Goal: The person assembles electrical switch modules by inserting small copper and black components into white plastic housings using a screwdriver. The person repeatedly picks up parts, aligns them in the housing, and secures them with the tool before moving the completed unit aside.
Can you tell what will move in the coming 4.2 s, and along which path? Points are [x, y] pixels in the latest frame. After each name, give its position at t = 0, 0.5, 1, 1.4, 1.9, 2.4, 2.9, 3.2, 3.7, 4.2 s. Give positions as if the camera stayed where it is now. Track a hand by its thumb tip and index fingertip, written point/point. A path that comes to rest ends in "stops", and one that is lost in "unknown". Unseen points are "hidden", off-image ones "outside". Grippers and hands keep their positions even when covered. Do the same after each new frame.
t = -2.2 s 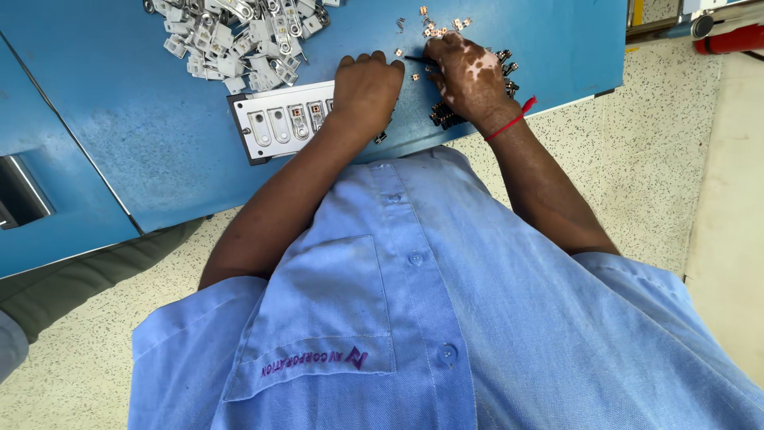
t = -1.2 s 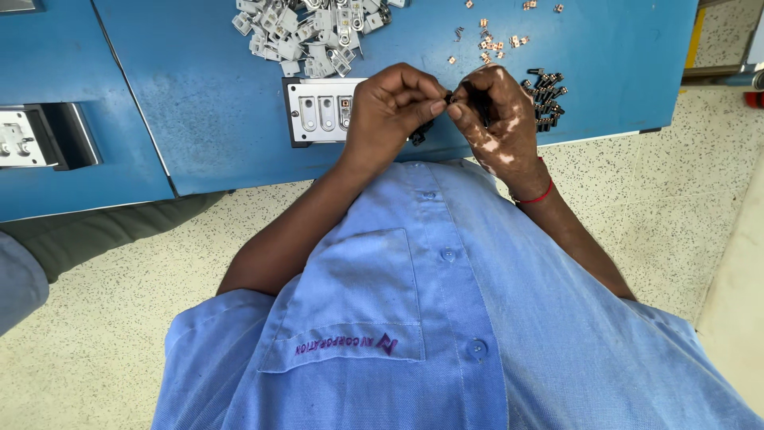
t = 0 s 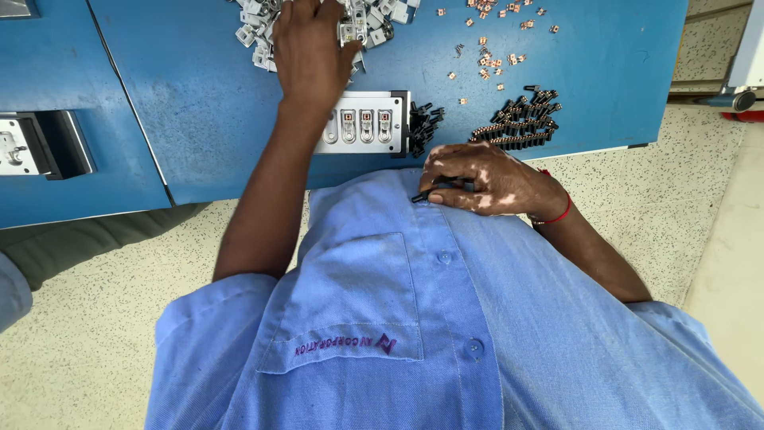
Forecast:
black tweezers: [454, 183] [454, 180] [452, 110] [440, 116] [450, 111] [495, 70] [516, 69] [525, 68] [464, 81] [521, 70]
white plastic switch housing: hidden hidden [404, 110] [409, 111] [418, 112] [419, 108] [409, 126] [317, 90] [323, 103] [336, 104]
small black spring plunger: [420, 197] [422, 201] [432, 109] [425, 113] hidden hidden hidden hidden hidden hidden
left hand: [358, 45]/[339, 14] [351, 34]/[339, 15] [404, 121]/[411, 99] [417, 127]/[420, 104] [422, 127]/[427, 107] [422, 125]/[428, 105] [418, 140]/[426, 118] [329, 108]/[314, 86] [328, 115]/[318, 92] [414, 100]/[419, 87]
right hand: [433, 205]/[427, 192] [431, 201]/[423, 190] [450, 108]/[454, 95] [442, 124]/[441, 102] [440, 112]/[430, 90] [495, 77]/[488, 67] [465, 131]/[447, 126] [512, 80]/[509, 74] [464, 91]/[473, 86] [502, 81]/[506, 76]

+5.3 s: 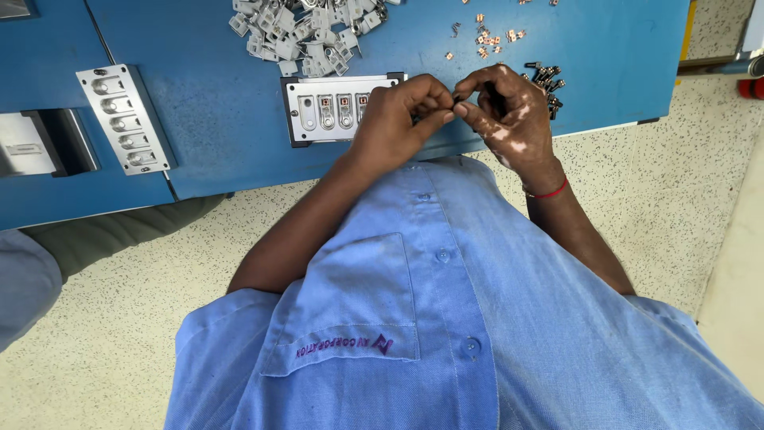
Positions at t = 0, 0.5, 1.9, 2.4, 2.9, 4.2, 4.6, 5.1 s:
black tweezers: [494, 97] [462, 149] [491, 93] [499, 105] [488, 96] [620, 104] [623, 104] [625, 99]
five-slot metal tray: [345, 110] [345, 110] [345, 110] [345, 110] [345, 110] [48, 113] outside outside
white plastic switch housing: [327, 111] [327, 111] [327, 111] [327, 111] [327, 111] hidden outside outside
white plastic switch housing: hidden hidden [424, 122] [418, 119] [299, 102] hidden outside outside
small black spring plunger: [456, 102] [436, 168] hidden hidden hidden hidden hidden hidden
left hand: [445, 114]/[441, 103] [363, 36]/[355, 6] [430, 133]/[437, 112] [426, 131]/[436, 106] [311, 112]/[295, 90] [67, 131]/[85, 116] outside outside
right hand: [455, 108]/[463, 95] [443, 171]/[442, 159] [490, 95]/[495, 84] [470, 109]/[472, 105] [483, 99]/[483, 90] [668, 95]/[653, 96] [679, 74]/[656, 87] [656, 83]/[648, 92]

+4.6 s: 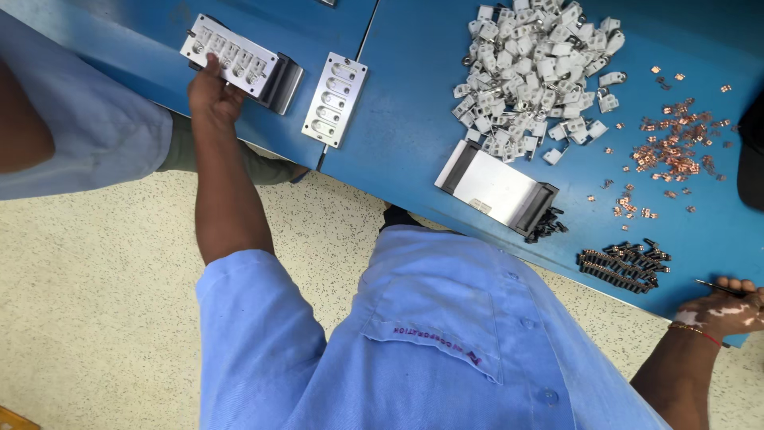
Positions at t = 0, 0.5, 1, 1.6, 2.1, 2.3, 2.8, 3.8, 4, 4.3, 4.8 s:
black tweezers: [725, 289] [726, 286] [725, 267] [703, 226] [626, 204] [630, 207] [637, 217] [615, 229] [598, 231] [594, 231] [595, 252]
five-slot metal tray: [229, 56] [229, 42] [278, 45] stops
five-slot metal tray: [334, 99] [334, 99] [321, 79] [451, 155] [504, 167] stops
white plastic switch housing: [215, 47] [215, 35] hidden hidden [290, 38] stops
white plastic switch housing: [201, 41] [201, 29] hidden hidden [285, 32] stops
small black spring plunger: hidden hidden hidden hidden hidden hidden hidden hidden [571, 224] [566, 227] [567, 253]
left hand: [208, 48]/[222, 48] [240, 59]/[246, 65] [353, 95]/[317, 63] [431, 141]/[451, 146] [480, 165]/[486, 167] [479, 170]/[482, 171] [532, 232]/[535, 231] [584, 224]/[588, 218] [563, 225]/[570, 221] [554, 230]/[559, 225] [484, 124]/[476, 108]
right hand: outside/[763, 290] [761, 288]/[752, 291] [761, 284]/[746, 268] [692, 215]/[688, 220] [619, 214]/[629, 208] [618, 217]/[631, 212] [620, 216]/[636, 220] [596, 227]/[606, 225] [578, 227]/[589, 225] [570, 231]/[575, 229] [567, 255]/[561, 250]

